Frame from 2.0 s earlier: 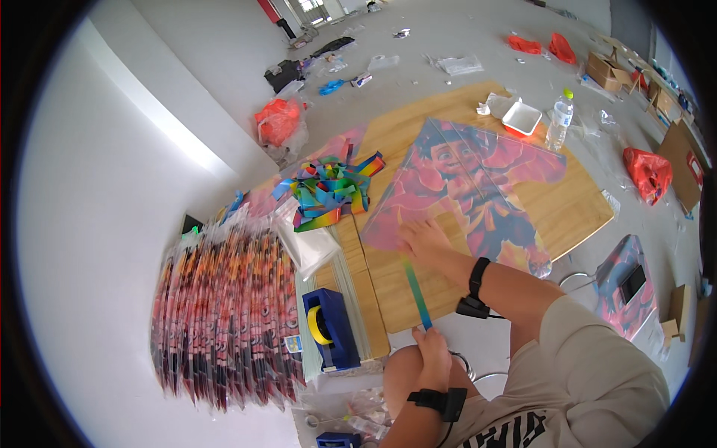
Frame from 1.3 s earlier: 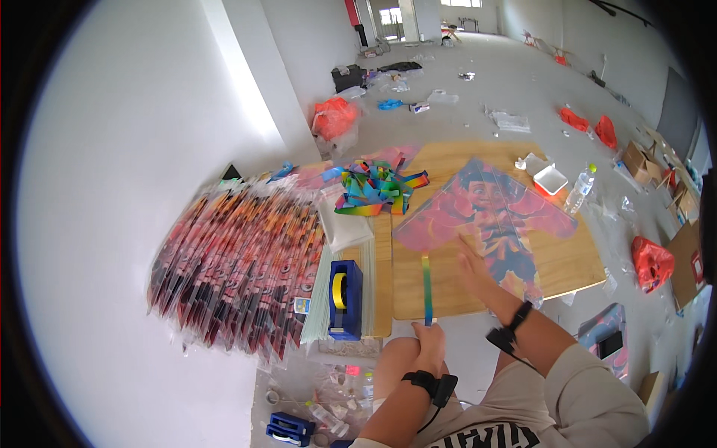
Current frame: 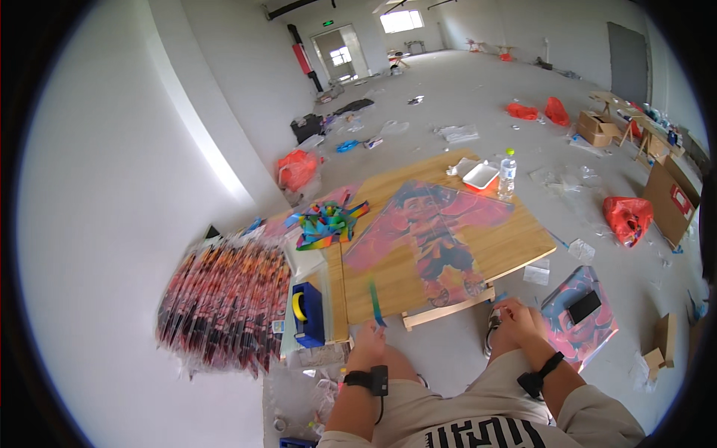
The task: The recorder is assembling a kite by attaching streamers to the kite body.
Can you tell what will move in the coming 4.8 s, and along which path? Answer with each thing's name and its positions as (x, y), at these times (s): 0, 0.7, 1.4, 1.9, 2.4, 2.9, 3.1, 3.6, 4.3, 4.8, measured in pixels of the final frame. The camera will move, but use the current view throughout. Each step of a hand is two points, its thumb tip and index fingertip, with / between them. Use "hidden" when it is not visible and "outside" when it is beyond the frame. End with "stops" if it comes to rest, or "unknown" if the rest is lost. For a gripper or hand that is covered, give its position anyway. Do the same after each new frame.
narrow rainbow streamer: hidden hidden hidden hidden hidden (326, 198) (369, 227) (431, 340) (439, 358) (446, 366)
left hand: (372, 324)/(372, 320) (294, 338)/(288, 332) (355, 276)/(354, 272) (330, 236)/(329, 234) (323, 227)/(322, 223) (327, 203)/(326, 194) (368, 244)/(368, 230) (438, 365)/(448, 353) (419, 338)/(417, 327) (438, 345)/(434, 321)
right hand: (500, 310)/(496, 308) (487, 313)/(484, 312) (491, 316)/(488, 315) (495, 311)/(492, 310) (493, 304)/(488, 303) (480, 306)/(477, 306) (463, 302)/(458, 297) (437, 330)/(435, 325) (442, 342)/(443, 330) (441, 341)/(442, 332)

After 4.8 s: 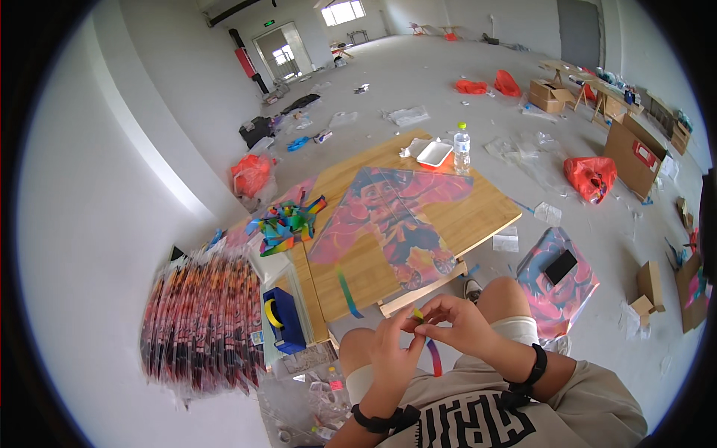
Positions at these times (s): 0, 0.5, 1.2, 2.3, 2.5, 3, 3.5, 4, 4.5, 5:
narrow rainbow streamer: (432, 349) (430, 344) (440, 336) (440, 325) (442, 327) (429, 323) (416, 335) (426, 340) (434, 349) (442, 345)
left hand: (420, 329)/(410, 305) (416, 322)/(410, 317) (264, 336)/(262, 335) (275, 349)/(280, 355) (287, 354)/(290, 357) (328, 343)/(326, 339) (401, 322)/(386, 304) (390, 323)/(385, 317) (414, 336)/(394, 301) (384, 324)/(400, 314)
right hand: (422, 325)/(421, 315) (419, 329)/(419, 324) (441, 322)/(443, 319) (440, 324)/(442, 323) (442, 324)/(444, 323) (432, 329)/(434, 326) (421, 341)/(418, 336) (426, 347)/(425, 343) (423, 338)/(423, 334) (428, 331)/(428, 328)

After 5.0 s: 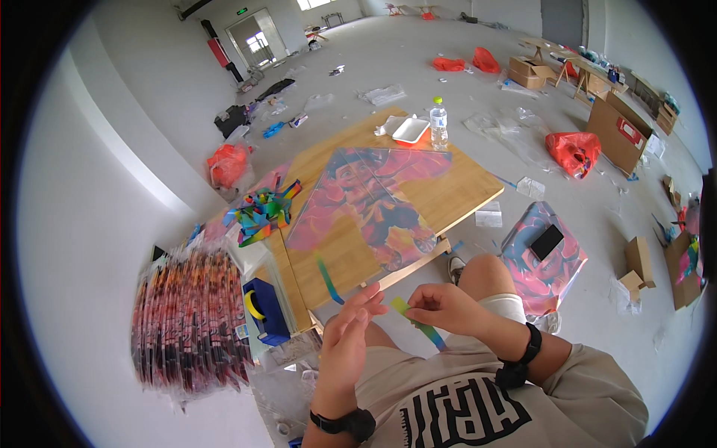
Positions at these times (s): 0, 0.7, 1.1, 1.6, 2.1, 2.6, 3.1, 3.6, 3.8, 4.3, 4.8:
narrow rainbow streamer: (427, 329) (422, 330) (421, 329) (423, 330) (423, 331) (422, 330) (422, 330) (419, 330) (417, 329) (408, 324) (417, 315)

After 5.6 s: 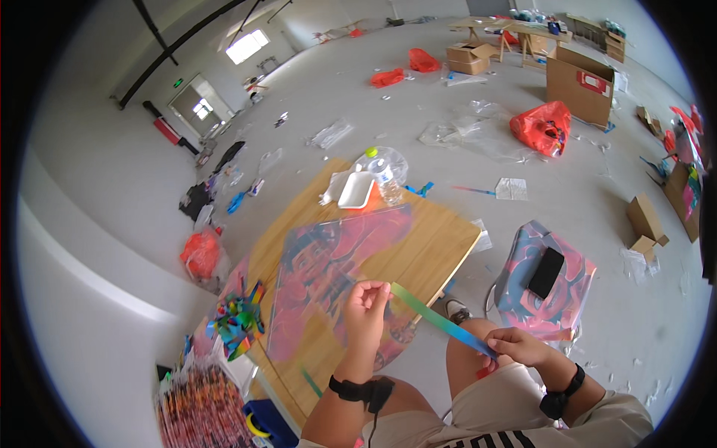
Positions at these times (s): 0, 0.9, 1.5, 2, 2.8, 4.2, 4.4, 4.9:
narrow rainbow streamer: (444, 324) (433, 265) (432, 265) (435, 262) (427, 255) stops
left hand: (387, 286)/(382, 284) (397, 237)/(392, 238) (397, 237)/(393, 239) (390, 237)/(383, 237) (362, 326)/(350, 316) (357, 295)/(336, 285) (356, 293)/(335, 284) (303, 327)/(286, 323)
right hand: (489, 344)/(482, 355) (466, 283)/(467, 293) (465, 283)/(467, 294) (468, 282)/(468, 295) (485, 323)/(480, 320) (470, 341)/(467, 342) stops

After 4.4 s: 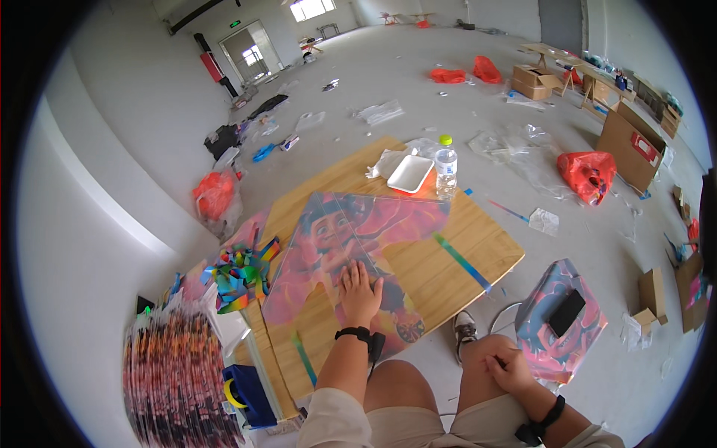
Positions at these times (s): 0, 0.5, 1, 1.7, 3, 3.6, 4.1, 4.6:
left hand: (379, 279)/(360, 263) (311, 299)/(293, 289) (303, 304)/(288, 293) (377, 275)/(364, 256) (343, 324)/(340, 313) (252, 305)/(246, 294) (245, 301)/(240, 298) (235, 296)/(232, 298)
right hand: (488, 360)/(485, 361) (486, 356)/(482, 359) (479, 359)/(478, 361) (479, 360)/(477, 360) (477, 358)/(474, 359) (486, 355)/(481, 360) (474, 358)/(471, 362) (467, 359)/(464, 363)

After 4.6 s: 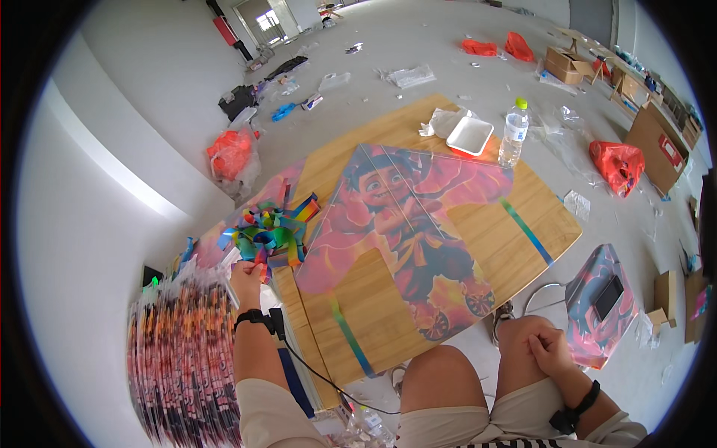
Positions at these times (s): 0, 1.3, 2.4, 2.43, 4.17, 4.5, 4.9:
wide rainbow streamer: (262, 269) (224, 244) outside outside (475, 422) (474, 420) (465, 401)
left hand: (258, 265)/(255, 267) (195, 239)/(202, 241) outside outside (484, 431)/(476, 428) (478, 427)/(469, 421) (342, 424)/(330, 412)
right hand: (531, 338)/(527, 342) (529, 336)/(524, 340) (543, 389)/(546, 371) (543, 410)/(551, 393) (498, 434)/(503, 426) (491, 428)/(494, 420) (494, 385)/(496, 382)

